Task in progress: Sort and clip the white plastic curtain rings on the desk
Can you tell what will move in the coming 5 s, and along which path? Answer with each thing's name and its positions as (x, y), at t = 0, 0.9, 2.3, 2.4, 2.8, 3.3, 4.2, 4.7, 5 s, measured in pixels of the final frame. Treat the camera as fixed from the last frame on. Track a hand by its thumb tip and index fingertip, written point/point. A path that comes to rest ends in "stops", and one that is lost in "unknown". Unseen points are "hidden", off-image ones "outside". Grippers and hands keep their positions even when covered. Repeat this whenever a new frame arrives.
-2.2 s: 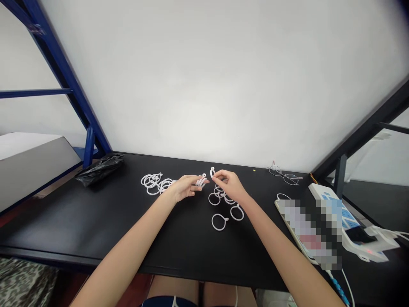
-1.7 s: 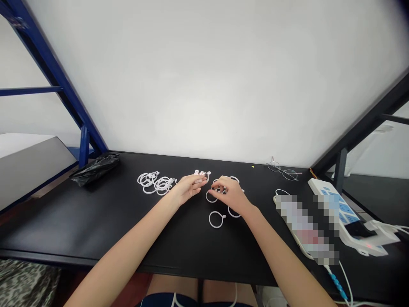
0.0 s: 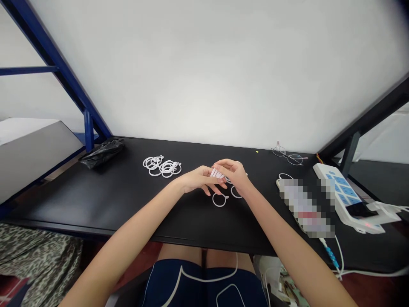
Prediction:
bunch of white curtain rings: (217, 174) (214, 160) (219, 163) (218, 164) (215, 166) (211, 172) (204, 172) (204, 175) (204, 176)
left hand: (226, 181)/(226, 183) (221, 167)/(222, 172) (209, 164)/(212, 162) (210, 166)/(212, 159) (212, 167)/(217, 161) (210, 173)/(219, 170) (217, 173)/(223, 165) (208, 176)/(216, 171) (204, 178)/(213, 172)
right hand: (216, 164)/(215, 166) (225, 155)/(220, 166) (220, 160)/(216, 162) (217, 162)/(215, 164) (212, 166)/(207, 165) (214, 163)/(204, 169) (206, 173)/(208, 175) (197, 187)/(198, 181) (195, 187)/(197, 182)

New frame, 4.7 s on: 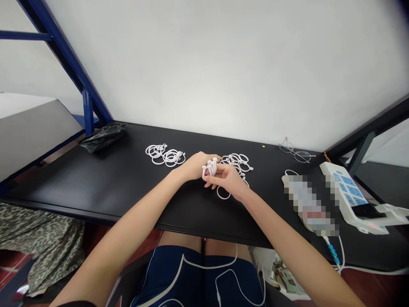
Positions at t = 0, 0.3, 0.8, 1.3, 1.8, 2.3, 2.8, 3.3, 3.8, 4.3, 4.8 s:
bunch of white curtain rings: (210, 167) (210, 167) (209, 166) (214, 166) (215, 165) (216, 164) (217, 166) (216, 167) (219, 165) (220, 165) (215, 163)
left hand: (213, 168)/(222, 164) (209, 170)/(219, 164) (208, 168)/(213, 167) (211, 166)/(208, 170) (218, 166)/(217, 169) (221, 167)/(219, 170) (212, 164)/(218, 165) (218, 166)/(218, 168) (217, 165)/(210, 175) (219, 165)/(217, 173) (213, 165)/(218, 165)
right hand: (204, 179)/(203, 173) (201, 178)/(203, 174) (201, 178)/(204, 171) (209, 168)/(205, 169) (212, 168)/(205, 174) (213, 167)/(209, 174) (216, 162)/(210, 175) (217, 165)/(209, 176) (215, 171)/(213, 181) (219, 164)/(217, 178) (222, 161)/(209, 172)

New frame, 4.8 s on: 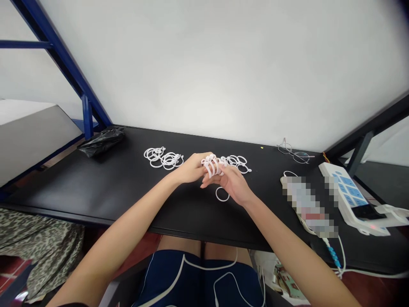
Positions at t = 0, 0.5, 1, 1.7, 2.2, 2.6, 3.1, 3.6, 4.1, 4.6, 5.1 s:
bunch of white curtain rings: (212, 165) (211, 172) (213, 173) (173, 149) (154, 153) (152, 152) stops
white curtain ring: hidden hidden hidden hidden hidden hidden hidden (219, 170) (198, 177) stops
left hand: (210, 168)/(215, 168) (215, 169)/(204, 176) (220, 174)/(216, 178) (171, 149)/(171, 154) (153, 150)/(155, 144) (175, 155)/(176, 152) (223, 168)/(228, 158) (225, 166)/(226, 161) (213, 158)/(216, 158) (216, 170)/(219, 163) (216, 154)/(215, 150)
right hand: (218, 164)/(206, 174) (216, 168)/(205, 185) (215, 173)/(201, 190) (233, 151)/(228, 155) (244, 149)/(242, 151) (255, 147)/(253, 147) (237, 168)/(239, 166) (237, 174)/(235, 172) (235, 165)/(235, 161) (231, 159)/(233, 159) (228, 160)/(229, 159)

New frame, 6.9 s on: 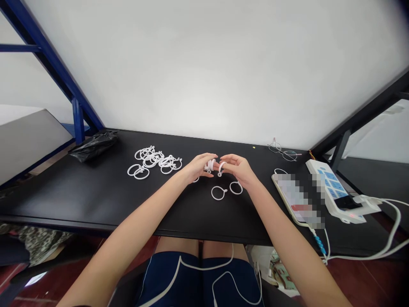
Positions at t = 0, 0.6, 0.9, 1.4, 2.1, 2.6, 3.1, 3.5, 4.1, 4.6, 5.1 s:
bunch of white curtain rings: (215, 166) (215, 167) (213, 162) (213, 159) (211, 159) (214, 159) (218, 160) (217, 161) (217, 164) (221, 161) (214, 170)
left hand: (217, 155)/(218, 157) (218, 152)/(225, 155) (207, 141)/(226, 152) (202, 137)/(224, 147) (199, 137)/(222, 148) (194, 136)/(222, 147) (197, 137)/(227, 149) (200, 138)/(227, 149) (204, 141)/(227, 154) (214, 160)/(218, 152) (211, 171)/(216, 172)
right hand: (220, 164)/(221, 160) (223, 160)/(223, 158) (228, 150)/(221, 154) (227, 149)/(218, 158) (216, 166)/(220, 160) (212, 166)/(216, 164) (214, 165)/(226, 162) (211, 166)/(218, 166) (211, 167)/(211, 169) (216, 161)/(216, 164) (211, 170)/(208, 178)

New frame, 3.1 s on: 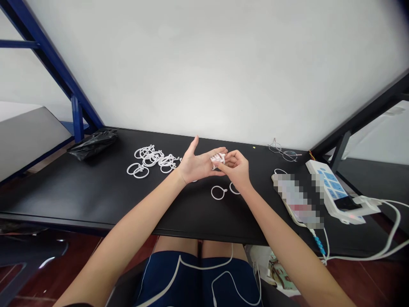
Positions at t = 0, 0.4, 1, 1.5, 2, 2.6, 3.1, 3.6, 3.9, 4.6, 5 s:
bunch of white curtain rings: (218, 159) (217, 161) (217, 163) (221, 160) (214, 169) (211, 164) (175, 145) (158, 157) (153, 166) stops
white curtain ring: (218, 193) (218, 193) (218, 193) (218, 193) (218, 193) (218, 193) (218, 193) (218, 193) (218, 193) (218, 192) (210, 190)
white curtain ring: (194, 176) (194, 176) (194, 176) (194, 176) (194, 176) (194, 176) (194, 176) (194, 176) (194, 176) (199, 167) hidden
left hand: (197, 136)/(227, 149) (200, 137)/(227, 148) (204, 140)/(227, 154) (214, 160)/(218, 152) (211, 170)/(216, 172) (215, 166)/(211, 170) (175, 144)/(166, 150) (160, 158)/(161, 152) (156, 161)/(156, 151) (219, 189)/(203, 178) (210, 184)/(212, 183)
right hand: (214, 164)/(226, 161) (211, 165)/(218, 165) (211, 166)/(210, 168) (216, 161)/(216, 163) (211, 170)/(208, 177) (208, 170)/(204, 177) (227, 151)/(226, 151) (230, 150)/(230, 151) (235, 148)/(235, 149) (236, 166)/(229, 162) (237, 170)/(238, 169)

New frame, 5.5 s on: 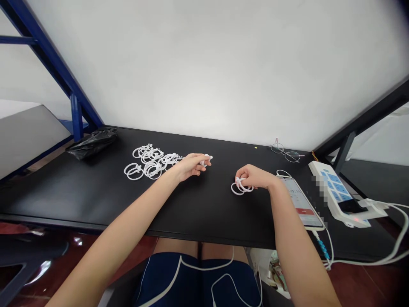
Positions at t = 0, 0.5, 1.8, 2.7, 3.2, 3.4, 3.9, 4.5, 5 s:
bunch of white curtain rings: (241, 186) (225, 173) (218, 164) (222, 172) (219, 167) (219, 169) (216, 169) (214, 171) (213, 171)
left hand: (213, 158)/(210, 162) (220, 162)/(219, 171) (225, 169)/(223, 170) (231, 180)/(232, 184) (225, 175)/(227, 185) (221, 175)/(222, 187) (219, 177)/(220, 175) (213, 170)/(219, 169) (216, 175)/(219, 174)
right hand: (239, 186)/(238, 185) (224, 172)/(221, 169) (219, 166)/(219, 174) (217, 159)/(208, 163) (226, 170)/(212, 163) (223, 176)/(218, 171) (216, 176)/(219, 170) (211, 174)/(211, 173) (217, 169)/(206, 175)

